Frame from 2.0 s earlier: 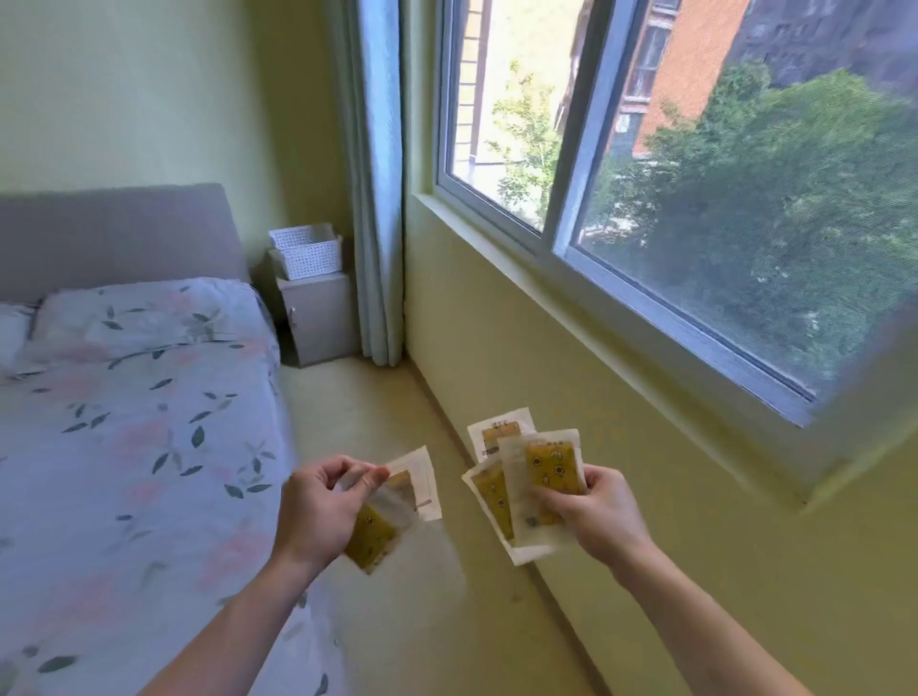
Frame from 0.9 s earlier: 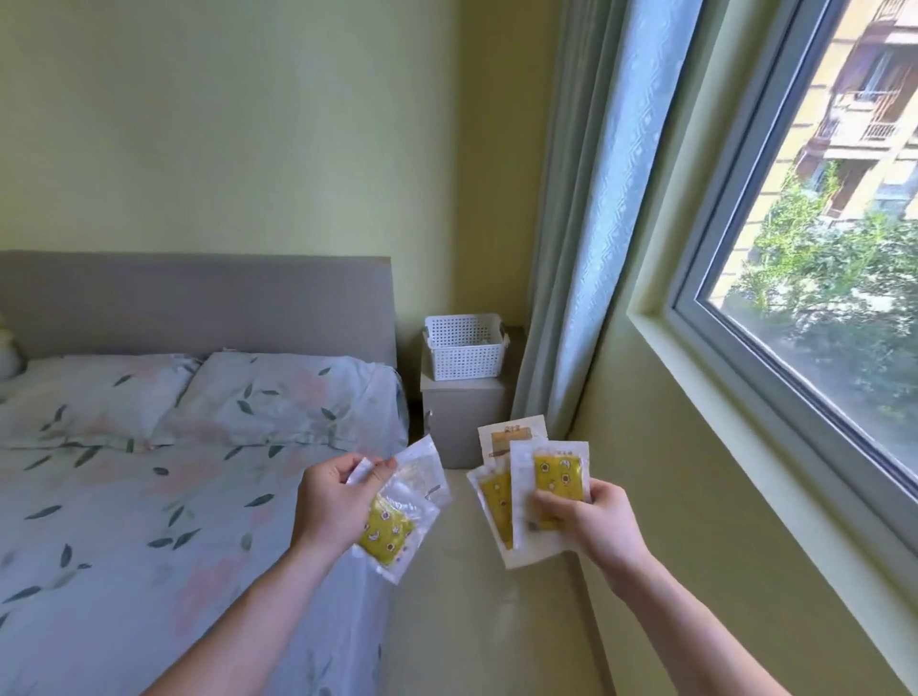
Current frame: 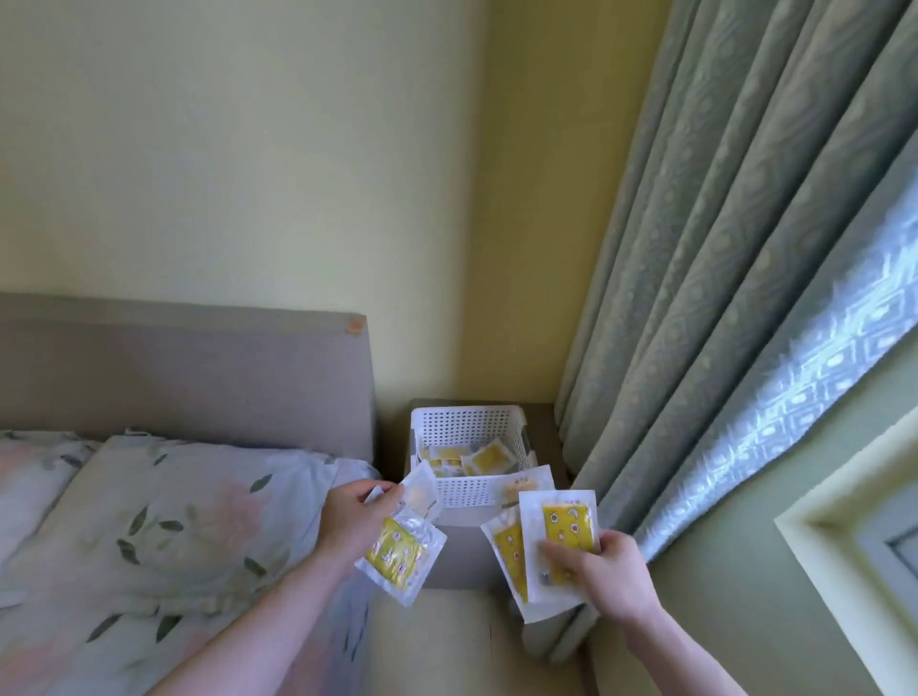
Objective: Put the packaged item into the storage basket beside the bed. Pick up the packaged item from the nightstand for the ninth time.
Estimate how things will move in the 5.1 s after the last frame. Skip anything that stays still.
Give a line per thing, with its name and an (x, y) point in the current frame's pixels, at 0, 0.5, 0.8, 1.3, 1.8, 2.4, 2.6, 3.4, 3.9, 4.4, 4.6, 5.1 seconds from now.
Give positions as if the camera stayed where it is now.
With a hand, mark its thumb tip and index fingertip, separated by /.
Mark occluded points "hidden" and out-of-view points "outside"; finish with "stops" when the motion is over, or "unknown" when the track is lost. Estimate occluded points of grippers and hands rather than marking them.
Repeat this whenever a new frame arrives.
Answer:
small bunch of yellow and white packets: (400, 542) (457, 447) (458, 441) (457, 452) (457, 452) hidden hidden hidden hidden hidden hidden hidden
fanned bunch of yellow and white packets: (546, 545) (535, 464) (536, 450) (516, 451) (499, 446) (515, 449) (503, 439) (480, 446) (480, 446) hidden hidden hidden
left hand: (402, 492)/(402, 497) (467, 401)/(461, 403) (463, 396)/(457, 400) (427, 411)/(427, 410) (392, 408)/(397, 399) (404, 402)/(408, 396) (401, 412)/(406, 404) (333, 579)/(312, 554) unknown
right hand: (541, 545)/(548, 547) (535, 433)/(537, 437) (535, 416)/(534, 413) (509, 411)/(511, 408) (491, 411)/(493, 412) (499, 412)/(497, 414) (496, 407)/(494, 407) (390, 529)/(376, 497) outside unknown

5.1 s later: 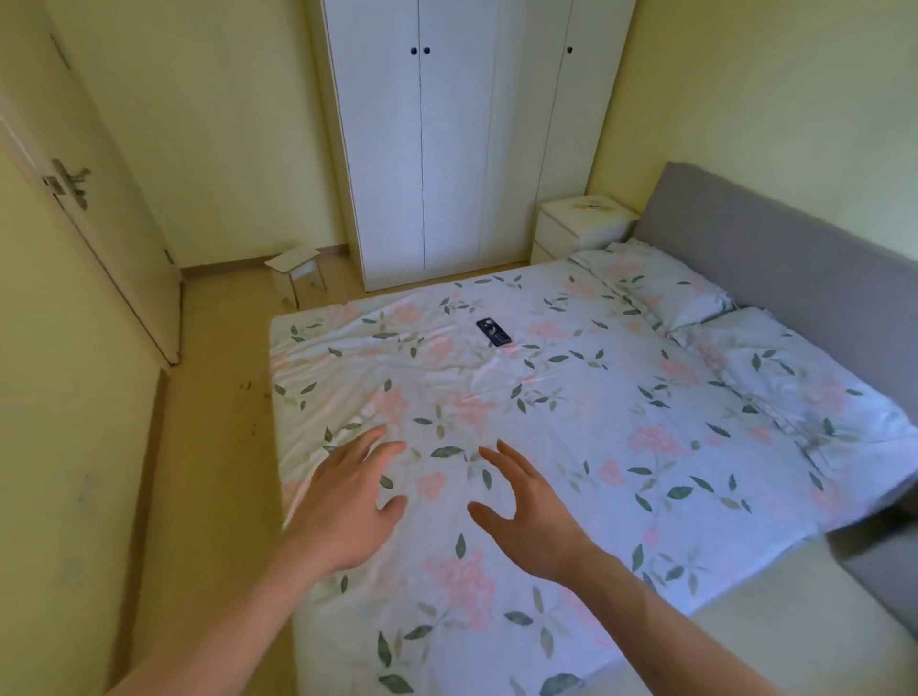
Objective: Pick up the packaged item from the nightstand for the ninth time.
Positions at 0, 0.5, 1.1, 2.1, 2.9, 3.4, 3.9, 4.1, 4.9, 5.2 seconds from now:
left hand: (406, 490)/(404, 439) (288, 385)/(302, 346) (167, 256)/(185, 238) (183, 145)/(195, 134) (317, 126)/(331, 121) (387, 120)/(399, 116) (469, 122)/(479, 120) (494, 121)/(503, 119) (565, 149)/(571, 152) (577, 166)/(581, 169)
right hand: (469, 499)/(476, 445) (338, 398)/(368, 357) (203, 272)/(238, 250) (208, 148)/(230, 141) (330, 128)/(348, 126) (396, 120)/(412, 119) (478, 121)/(493, 121) (504, 119)/(518, 119) (580, 141)/(592, 144) (600, 157)/(609, 161)

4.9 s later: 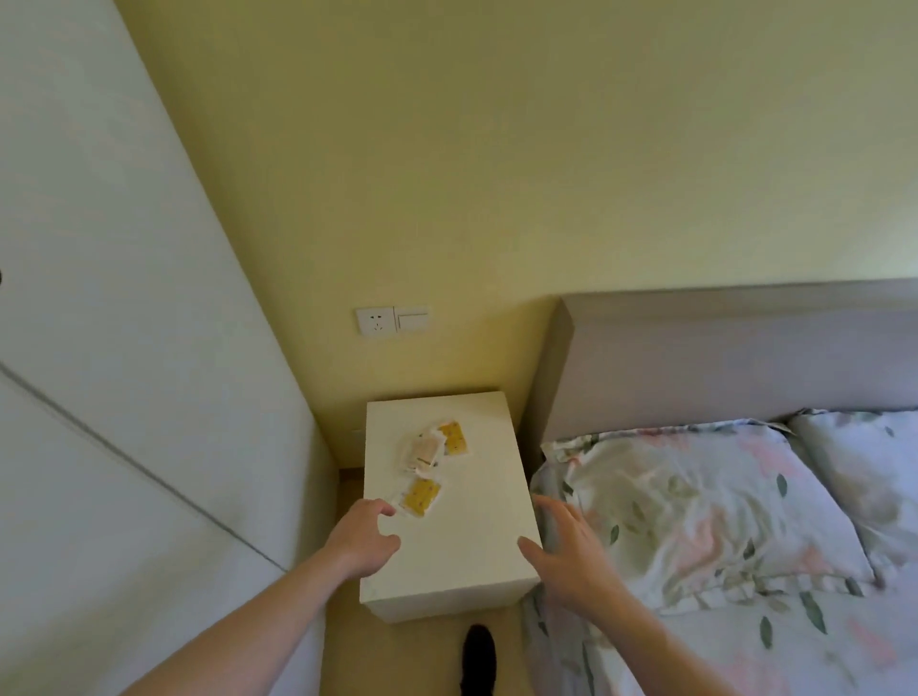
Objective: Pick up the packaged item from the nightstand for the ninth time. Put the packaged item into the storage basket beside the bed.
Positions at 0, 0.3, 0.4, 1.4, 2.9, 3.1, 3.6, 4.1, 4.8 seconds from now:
yellow patterned packet in clear wrapper: (420, 497) (420, 497) (420, 497) (420, 484) (398, 488) (390, 488) (376, 498) (368, 510) (398, 523)
white packet with beige printed label: (426, 451) (426, 451) (426, 451) (426, 451) (400, 446) (395, 449) (381, 453) (378, 466) (434, 473)
yellow patterned packets in white wrappers: (452, 438) (452, 438) (452, 438) (452, 438) (452, 438) (449, 433) (452, 439) (427, 458) (512, 495)
left hand: (396, 539)/(394, 509) (404, 489)/(398, 471) (410, 485)/(402, 470) (413, 474)/(411, 472) (391, 449)/(397, 456) (383, 451)/(389, 457) (372, 456)/(377, 467) (367, 469)/(370, 478) (432, 480)/(423, 477)
right hand: (521, 539)/(534, 496) (496, 452)/(501, 431) (487, 446)/(493, 427) (484, 462)/(489, 451) (442, 442)/(439, 444) (448, 438)/(454, 435) (441, 442)/(450, 450) (426, 463)/(432, 463) (515, 499)/(518, 490)

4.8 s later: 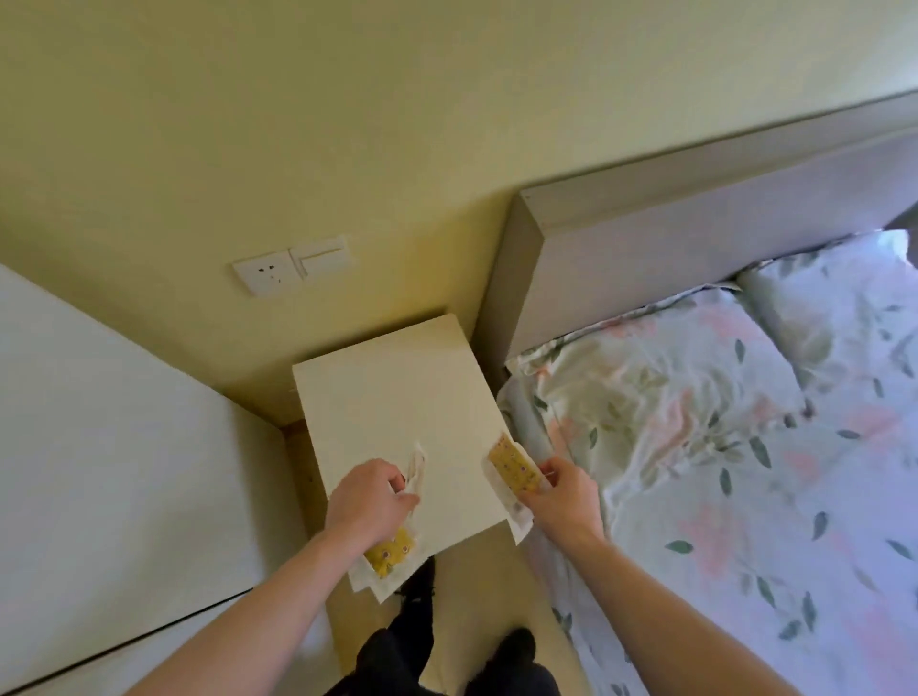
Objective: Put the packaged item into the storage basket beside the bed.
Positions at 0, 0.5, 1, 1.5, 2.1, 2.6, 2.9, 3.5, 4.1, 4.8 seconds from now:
yellow patterned packet in clear wrapper: (387, 554) outside outside outside hidden hidden hidden hidden hidden hidden
white packet with beige printed label: (415, 471) (690, 668) outside outside hidden hidden hidden hidden hidden hidden
yellow patterned packets in white wrappers: (514, 475) outside outside outside hidden hidden hidden hidden hidden hidden
left hand: (418, 492)/(405, 491) (681, 686)/(656, 686) outside outside unknown
right hand: (525, 492)/(527, 481) outside outside unknown

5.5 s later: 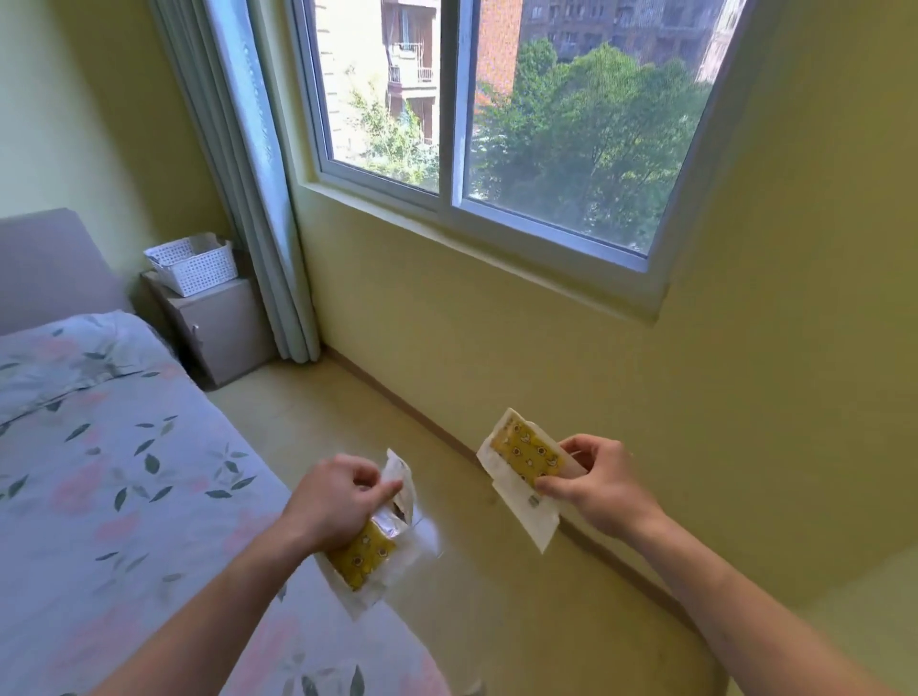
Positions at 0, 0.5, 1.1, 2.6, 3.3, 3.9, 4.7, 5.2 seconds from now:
yellow patterned packet in clear wrapper: (363, 557) (429, 414) (289, 329) (148, 212) (151, 209) (155, 220) (158, 224) (164, 233)
white packet with beige printed label: (399, 485) (445, 349) (291, 276) (142, 178) (143, 181) (151, 197) (165, 194) (165, 194)
yellow patterned packets in white wrappers: (525, 461) (517, 328) (356, 249) (196, 188) (183, 202) (203, 211) stops
left hand: (399, 476)/(364, 508) (432, 359)/(408, 380) (281, 288)/(265, 306) (146, 194)/(132, 199) (149, 200)/(140, 203) (160, 211)/(150, 217) (167, 216)/(151, 218) (158, 227)/(154, 234)
right hand: (534, 486)/(546, 467) (525, 338)/(529, 327) (363, 253)/(365, 246) (199, 190)/(203, 188) (187, 204)/(189, 205) (202, 214)/(206, 215) stops

